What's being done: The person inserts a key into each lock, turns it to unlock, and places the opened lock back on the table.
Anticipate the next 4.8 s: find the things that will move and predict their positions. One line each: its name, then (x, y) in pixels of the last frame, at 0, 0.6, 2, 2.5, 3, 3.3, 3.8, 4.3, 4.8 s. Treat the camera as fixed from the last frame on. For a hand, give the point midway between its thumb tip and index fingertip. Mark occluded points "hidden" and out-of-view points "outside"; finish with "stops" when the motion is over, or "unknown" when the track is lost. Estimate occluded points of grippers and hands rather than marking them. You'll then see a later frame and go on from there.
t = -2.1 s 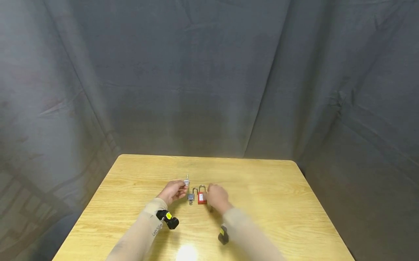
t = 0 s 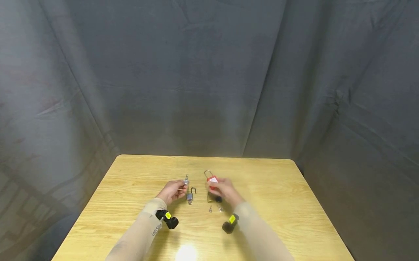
red padlock: (213, 181) (213, 182) (206, 184) stops
large silver key: (186, 181) (185, 182) (184, 182) (184, 183) (184, 183) (184, 183) (199, 191) (202, 196) (202, 195)
left hand: (187, 186) (186, 187) (185, 187) (185, 187) (185, 188) (185, 188) (201, 199) (205, 203) (205, 201)

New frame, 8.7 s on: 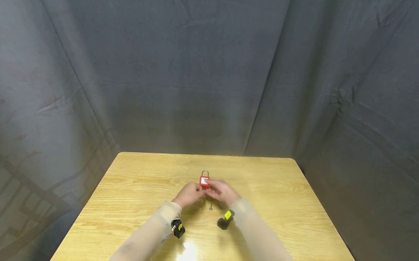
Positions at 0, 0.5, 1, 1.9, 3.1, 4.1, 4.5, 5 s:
red padlock: (204, 181) (205, 182) (206, 181) (201, 186) (198, 188) stops
large silver key: (204, 190) (205, 190) (206, 190) (202, 196) (200, 198) stops
left hand: (205, 197) (203, 197) (201, 183) (202, 175) stops

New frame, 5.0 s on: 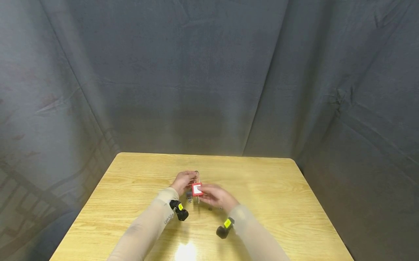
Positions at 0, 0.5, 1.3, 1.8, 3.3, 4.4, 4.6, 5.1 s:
red padlock: (197, 189) (196, 190) (197, 189) (197, 189) (199, 189) (201, 196) (200, 197) (198, 199)
large silver key: (198, 200) (197, 201) (198, 200) (198, 199) (201, 199) (201, 207) (201, 208) (199, 210)
left hand: (198, 175) (201, 177) (204, 172) (204, 173) (171, 181) (168, 185) stops
right hand: (199, 189) (198, 191) (199, 190) (200, 188) (203, 189) (204, 198) (202, 199) (201, 201)

